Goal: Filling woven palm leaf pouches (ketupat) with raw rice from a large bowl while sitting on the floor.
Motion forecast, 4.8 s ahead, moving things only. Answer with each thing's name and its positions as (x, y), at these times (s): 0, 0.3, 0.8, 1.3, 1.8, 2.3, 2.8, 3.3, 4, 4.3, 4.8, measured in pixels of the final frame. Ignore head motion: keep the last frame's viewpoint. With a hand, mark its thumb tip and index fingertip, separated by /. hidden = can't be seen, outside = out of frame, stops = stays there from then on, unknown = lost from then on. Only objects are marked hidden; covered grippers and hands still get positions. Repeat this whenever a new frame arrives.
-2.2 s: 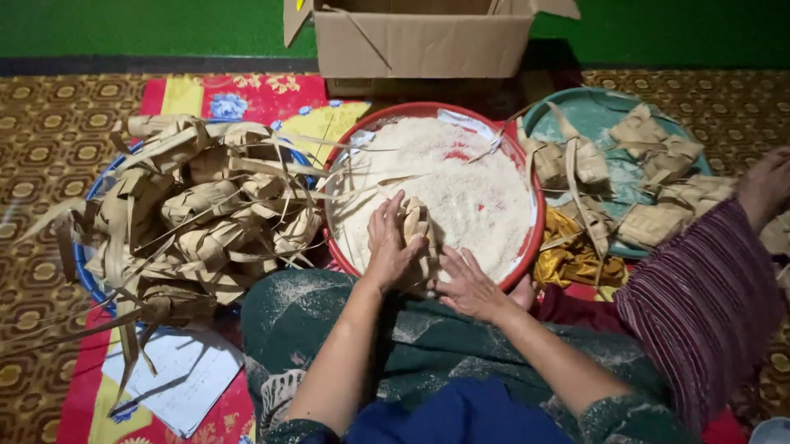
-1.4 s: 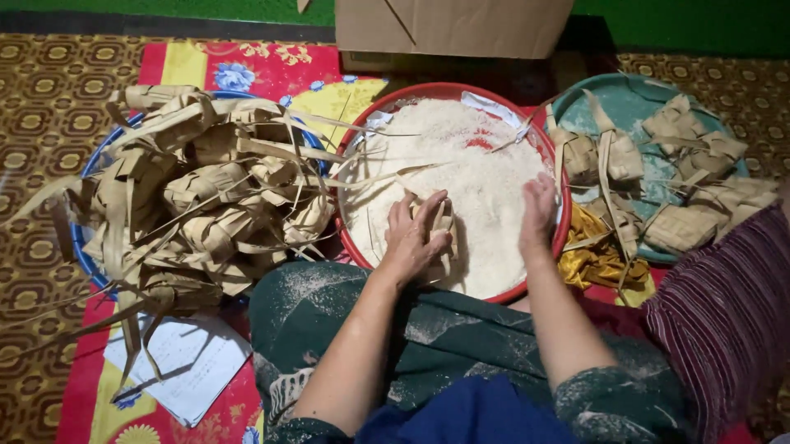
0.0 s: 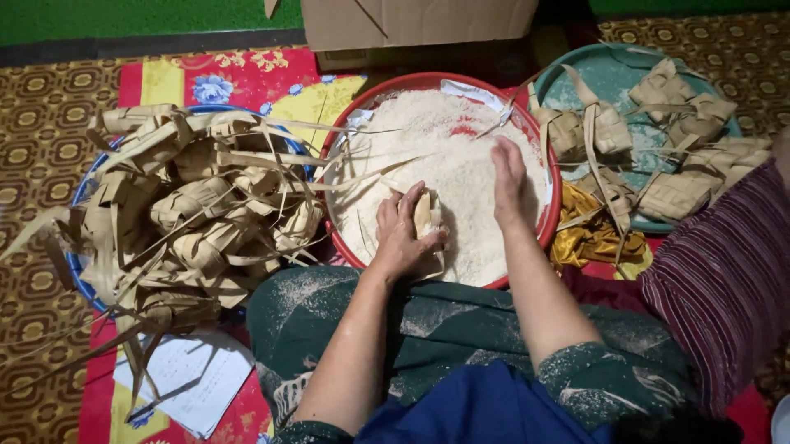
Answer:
right hand: (493, 146)/(498, 136) (478, 177)/(467, 183) (500, 117)/(474, 126) (471, 188)/(462, 186) (502, 126)/(478, 134) (506, 146)/(509, 138) (487, 185)/(469, 187) (431, 199)/(437, 201) (414, 210)/(427, 227) (478, 185)/(465, 192) (478, 186)/(462, 186)

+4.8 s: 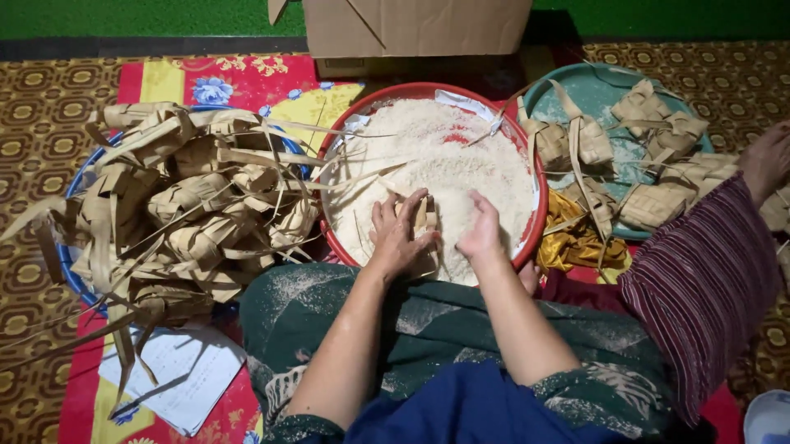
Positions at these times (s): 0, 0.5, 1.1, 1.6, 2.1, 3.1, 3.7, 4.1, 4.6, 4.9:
right hand: (471, 190)/(455, 191) (475, 138)/(456, 143) (463, 186)/(451, 192) (484, 142)/(466, 148) (414, 209)/(419, 183) (459, 189)/(455, 181) (492, 141)/(475, 144) (481, 156)/(471, 155) (472, 184)/(458, 186) (454, 165)/(447, 163)

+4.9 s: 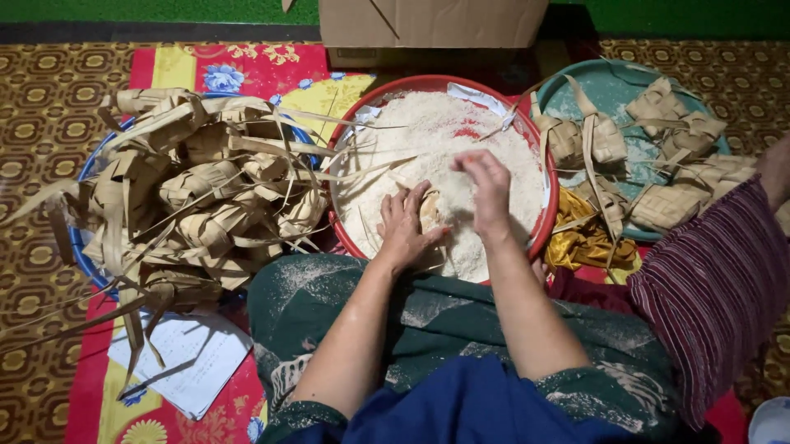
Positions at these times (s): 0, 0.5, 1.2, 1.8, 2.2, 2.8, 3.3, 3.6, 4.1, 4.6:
woven palm leaf pouch: (430, 217) (427, 219) (424, 219) (430, 219) (430, 217) (428, 216) (427, 223) (427, 214) (442, 195) (444, 202)
left hand: (447, 231)/(428, 184) (443, 228)/(426, 184) (438, 237)/(420, 189) (448, 229)/(425, 185) (447, 227)/(423, 183) (448, 235)/(422, 185) (427, 262)/(419, 190) (434, 248)/(421, 180) (459, 233)/(395, 162) (474, 222)/(427, 159)
right hand: (464, 159)/(457, 157) (424, 191)/(422, 175) (409, 204)/(417, 180) (482, 173)/(488, 164) (471, 188)/(461, 189) (424, 211)/(431, 194) (428, 208)/(433, 202) (422, 206)/(429, 194) (465, 193)/(452, 200) (447, 181)/(429, 196)

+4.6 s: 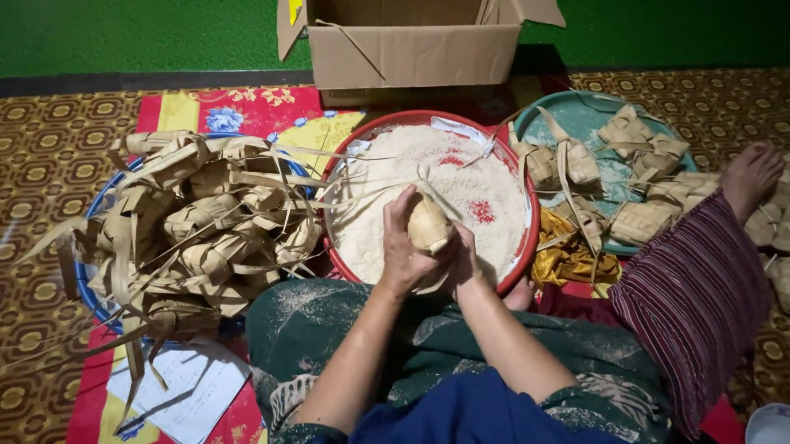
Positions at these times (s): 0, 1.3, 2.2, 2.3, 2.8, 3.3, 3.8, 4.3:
woven palm leaf pouch: (428, 226) (445, 210) (444, 199) (446, 200) (444, 197) (444, 190) (444, 206) (439, 212)
left hand: (457, 243)/(411, 187) (456, 240)/(444, 181) (449, 227)/(435, 164) (451, 228)/(439, 162) (452, 227)/(438, 158) (508, 274)/(498, 240) (576, 403)/(587, 402) (722, 433)/(721, 387)
right hand: (430, 206)/(414, 221) (447, 194)/(426, 199) (470, 182)/(443, 177) (470, 180)/(443, 176) (495, 200)/(467, 193) (480, 189)/(447, 179) (474, 197)/(435, 185) (460, 212)/(434, 206)

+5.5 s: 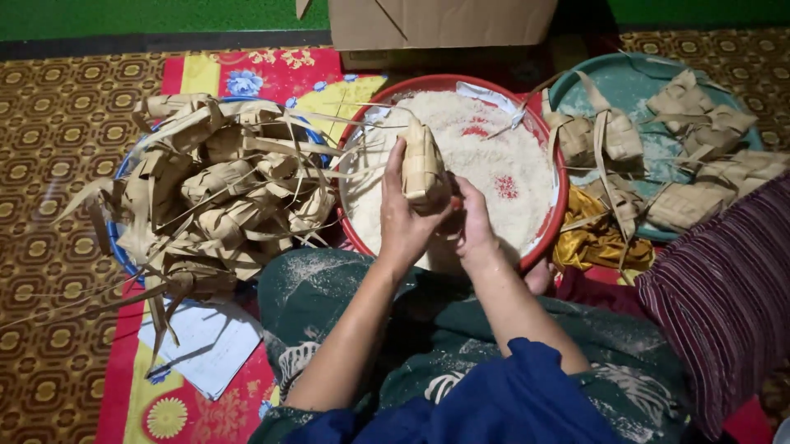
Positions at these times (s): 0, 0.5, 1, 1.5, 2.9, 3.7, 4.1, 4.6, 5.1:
woven palm leaf pouch: (423, 169) (415, 178) (410, 188) (420, 196) (425, 205) (421, 220) (413, 201) (495, 197) (665, 176)
left hand: (461, 205)/(398, 135) (423, 195)/(389, 159) (428, 213)/(371, 152) (443, 231)/(413, 172) (441, 224)/(432, 179) (419, 208)/(419, 182) (404, 174)/(407, 170) (481, 185)/(483, 181) (411, 194)/(411, 178)
right hand: (454, 177)/(436, 187) (441, 175)/(439, 173) (424, 199)/(420, 181) (419, 178)/(430, 148) (422, 204)/(428, 202) (412, 176)/(420, 176) (434, 228)/(447, 192) (509, 171)/(494, 165) (650, 141)/(647, 152)

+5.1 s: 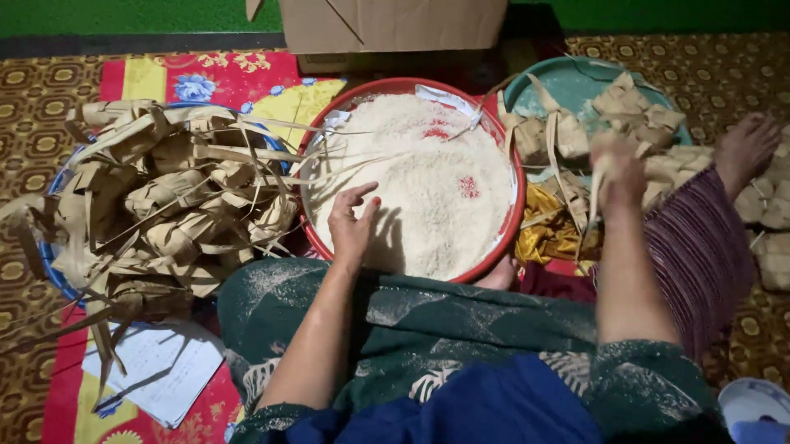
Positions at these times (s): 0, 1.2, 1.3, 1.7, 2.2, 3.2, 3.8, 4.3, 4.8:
woven palm leaf pouch: (614, 175) hidden hidden (583, 182) stops
woven palm leaf pouch: (528, 138) (553, 111) (544, 108) (377, 178) (365, 185) (387, 193) (404, 188) (396, 187) (398, 199)
left hand: (376, 200)/(375, 184) (400, 197)/(393, 181) (408, 198)/(393, 175) (399, 210)/(357, 163) (368, 191)/(352, 165) (403, 226)/(391, 167) (434, 232)/(376, 157) (428, 236)/(389, 156) (426, 234)/(381, 153)
right hand: (598, 143)/(596, 153) (584, 62)/(577, 76) (572, 63)/(565, 74) (394, 152)/(392, 158) (392, 229)/(363, 228) (410, 189)/(403, 172) (412, 166)/(394, 162) (388, 245)/(402, 147) (390, 244)/(391, 174)

